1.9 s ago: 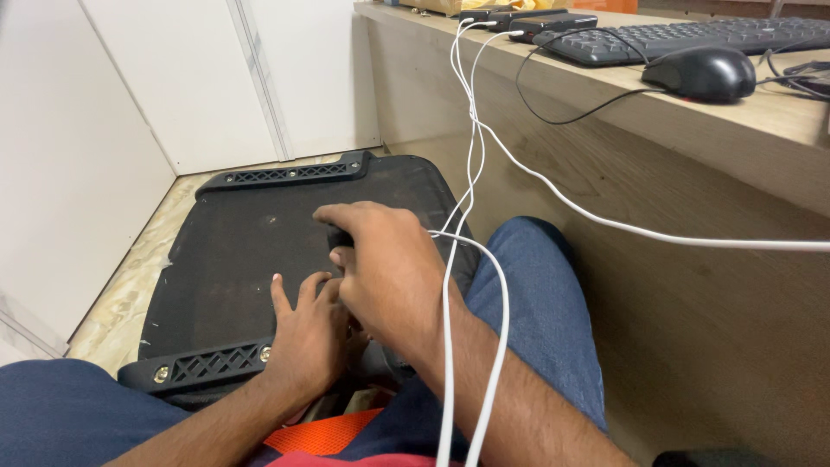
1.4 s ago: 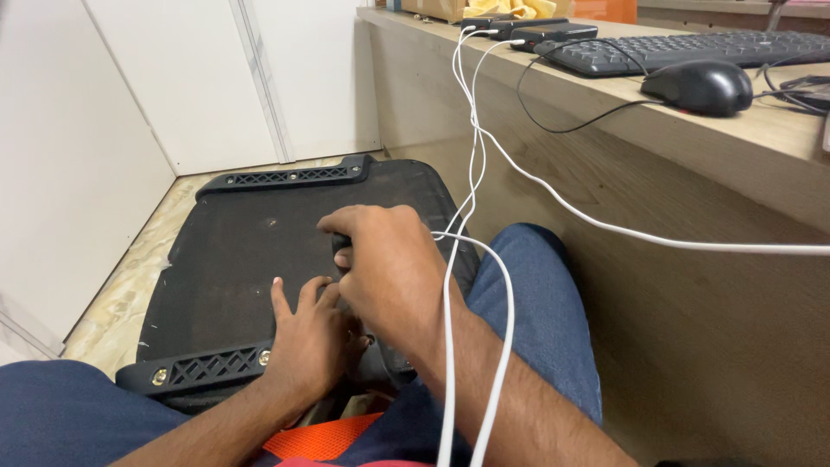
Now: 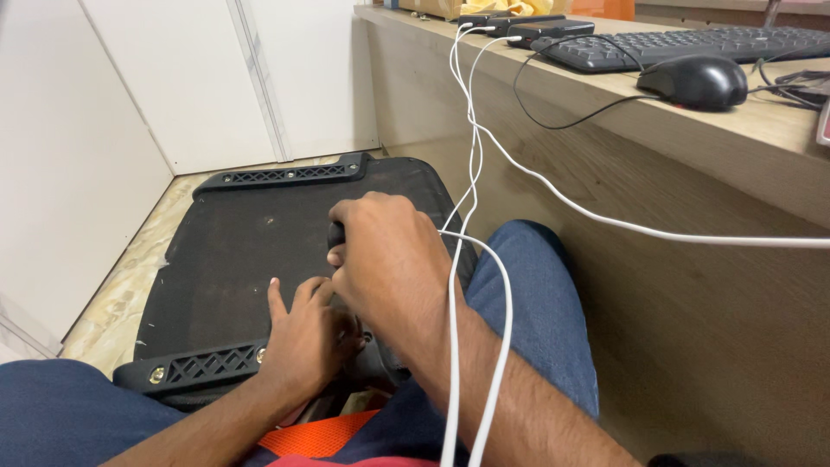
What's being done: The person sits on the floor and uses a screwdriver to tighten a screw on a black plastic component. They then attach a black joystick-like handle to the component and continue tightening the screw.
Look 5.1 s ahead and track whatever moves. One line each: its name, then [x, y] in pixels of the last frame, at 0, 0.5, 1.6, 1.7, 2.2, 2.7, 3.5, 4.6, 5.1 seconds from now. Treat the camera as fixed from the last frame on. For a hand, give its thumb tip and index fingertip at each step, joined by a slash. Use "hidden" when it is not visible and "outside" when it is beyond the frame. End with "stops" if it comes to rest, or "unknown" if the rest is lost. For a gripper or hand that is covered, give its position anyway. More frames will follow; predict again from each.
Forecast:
black-handled screwdriver: [336, 237] [341, 240] [366, 238] [359, 243] [346, 239] [339, 243] [336, 251] [325, 255] [321, 257]
left hand: [363, 344]/[350, 337] [366, 341]/[349, 336] [359, 339]/[357, 324] [357, 339]/[353, 326] [358, 336]/[355, 321] [365, 346]/[358, 312] [360, 332]/[351, 296] [354, 336]/[348, 298] [361, 345]/[356, 301]
right hand: [340, 257]/[336, 221] [357, 263]/[339, 222] [351, 243]/[372, 214] [351, 252]/[357, 214] [344, 254]/[341, 215] [322, 264]/[347, 228] [346, 261]/[328, 216] [325, 271]/[323, 220] [318, 275]/[318, 221]

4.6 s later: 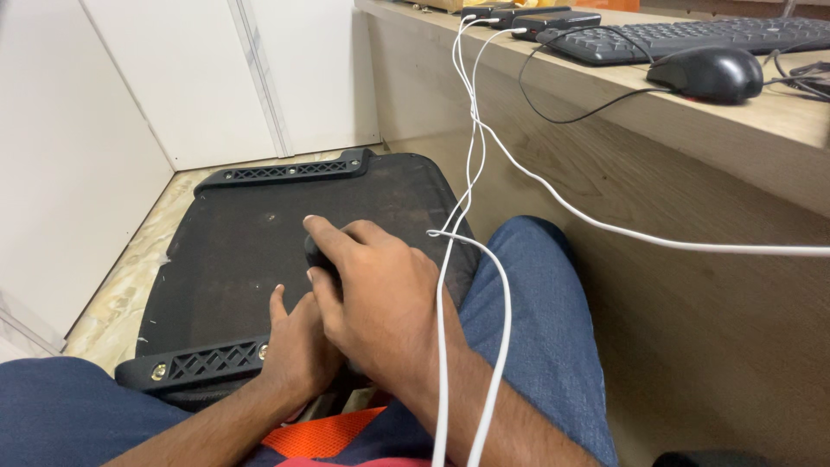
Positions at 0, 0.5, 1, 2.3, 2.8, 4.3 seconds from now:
black-handled screwdriver: [319, 257] [316, 259] [322, 258] [342, 247] [341, 255] [334, 264]
left hand: [351, 337]/[345, 299] [359, 346]/[353, 301] [355, 338]/[351, 298] [355, 338]/[353, 338] [358, 339]/[349, 314] [360, 349]/[353, 305]
right hand: [320, 273]/[317, 222] [312, 278]/[312, 223] [316, 274]/[318, 221] [327, 264]/[346, 226] [334, 272]/[339, 224] [329, 278]/[319, 225]

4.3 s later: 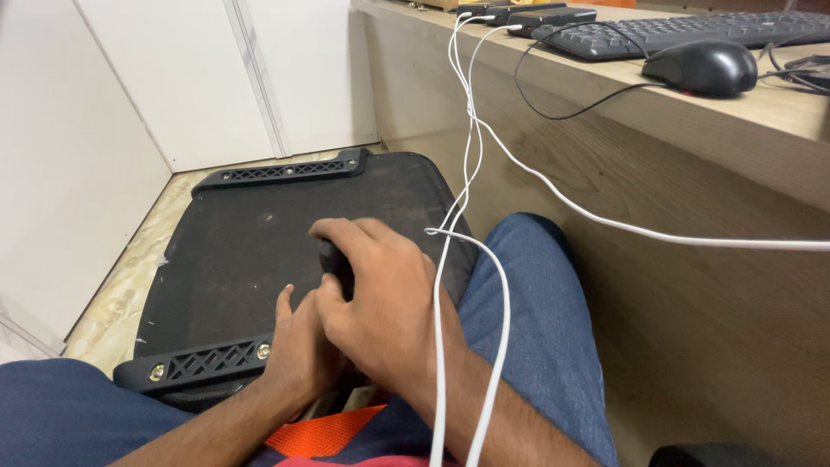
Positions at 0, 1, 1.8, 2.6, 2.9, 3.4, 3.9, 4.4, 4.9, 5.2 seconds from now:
black-handled screwdriver: [335, 263] [344, 257] [350, 251] [347, 243] [349, 254] [352, 256] [414, 241] [421, 252] [409, 260] [412, 258]
left hand: [361, 349]/[354, 304] [356, 335]/[359, 322] [356, 333]/[354, 337] [358, 330]/[356, 329] [359, 329]/[354, 326] [357, 332]/[356, 319] [353, 339]/[336, 269] [357, 337]/[357, 312] [359, 334]/[362, 327] [361, 334]/[359, 331]
right hand: [329, 277]/[319, 224] [326, 274]/[338, 224] [321, 269]/[362, 231] [335, 263]/[342, 196] [344, 272]/[338, 214] [336, 272]/[345, 222] [401, 248]/[419, 191] [418, 258]/[435, 208] [387, 261]/[424, 227] [385, 259]/[430, 227]

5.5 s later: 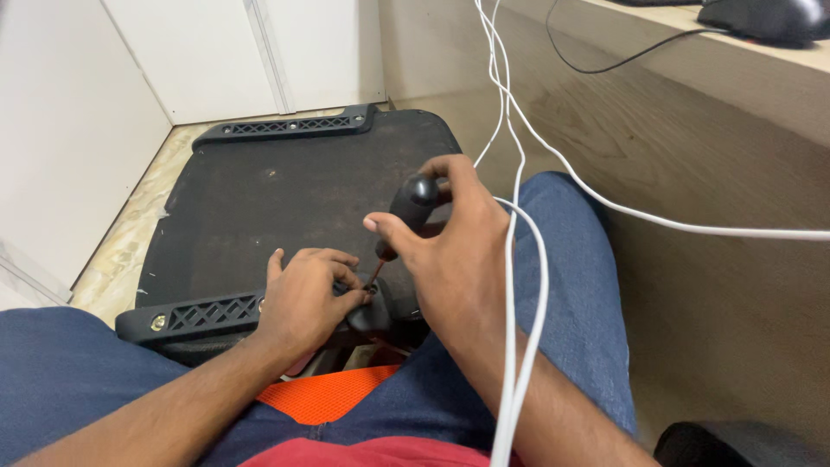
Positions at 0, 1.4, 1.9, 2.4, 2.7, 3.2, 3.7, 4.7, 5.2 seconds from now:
black-handled screwdriver: [406, 215] [349, 188] [343, 180] [334, 186] [329, 192] [340, 188] [318, 196] [321, 191] [366, 217]
left hand: [365, 296]/[359, 293] [367, 289]/[356, 283] [363, 292]/[356, 283] [364, 292]/[353, 290] [369, 289]/[356, 269] [360, 294]/[354, 281] [354, 301]/[348, 266] [362, 299]/[353, 291] [362, 295]/[349, 280]
right hand: [369, 217]/[421, 176] [347, 183]/[326, 135] [335, 193]/[336, 161] [329, 198]/[325, 167] [317, 190]/[286, 147] [314, 213]/[351, 180] [322, 202]/[296, 160] [296, 214]/[329, 184] [370, 220]/[348, 187]

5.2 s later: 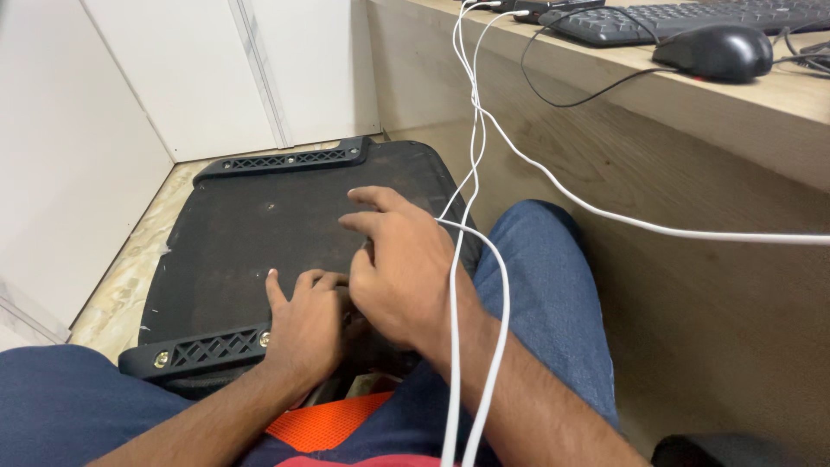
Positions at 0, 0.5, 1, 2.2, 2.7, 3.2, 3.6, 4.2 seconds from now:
black-handled screwdriver: [367, 249] [330, 242] [336, 235] [321, 232] [324, 234] [333, 226] [332, 235] [337, 231]
left hand: [364, 323]/[352, 308] [363, 322]/[352, 292] [362, 325]/[353, 290] [361, 321]/[344, 302] [364, 326]/[349, 294] [359, 332]/[346, 326] [364, 325]/[347, 320] [364, 323]/[348, 310]
right hand: [371, 251]/[350, 221] [329, 267]/[314, 227] [325, 236]/[308, 184] [338, 265]/[315, 211] [320, 253]/[303, 211] [325, 246]/[335, 212] [346, 260]/[309, 213] [352, 255]/[321, 205]

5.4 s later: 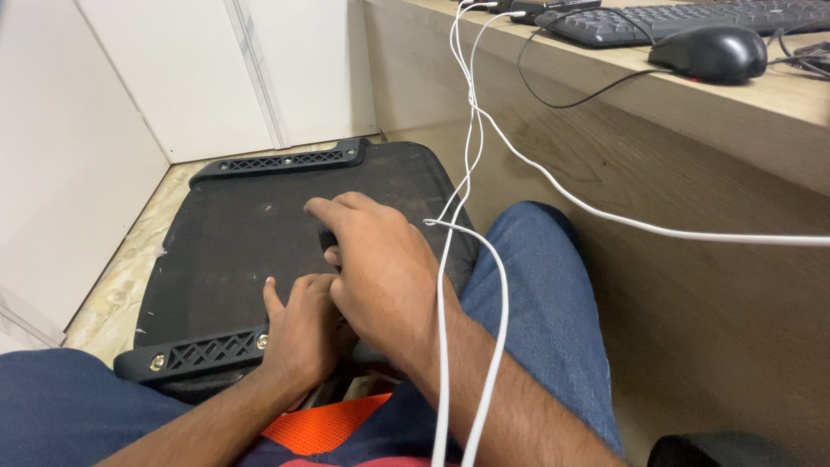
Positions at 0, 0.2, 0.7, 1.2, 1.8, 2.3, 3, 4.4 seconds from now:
black-handled screwdriver: [328, 243] [329, 241] [322, 237] [320, 235] [327, 228] [327, 231] [337, 231] [342, 230]
left hand: [358, 325]/[352, 291] [361, 323]/[348, 292] [358, 323]/[347, 295] [358, 330]/[350, 287] [355, 341]/[349, 305] [363, 321]/[348, 305] [367, 296]/[366, 264] [354, 285]/[366, 260]
right hand: [350, 268]/[314, 209] [350, 264]/[314, 205] [331, 264]/[334, 230] [324, 248]/[313, 201] [329, 256]/[341, 243] [338, 257]/[317, 203] [355, 257]/[344, 210] [350, 244]/[339, 213]

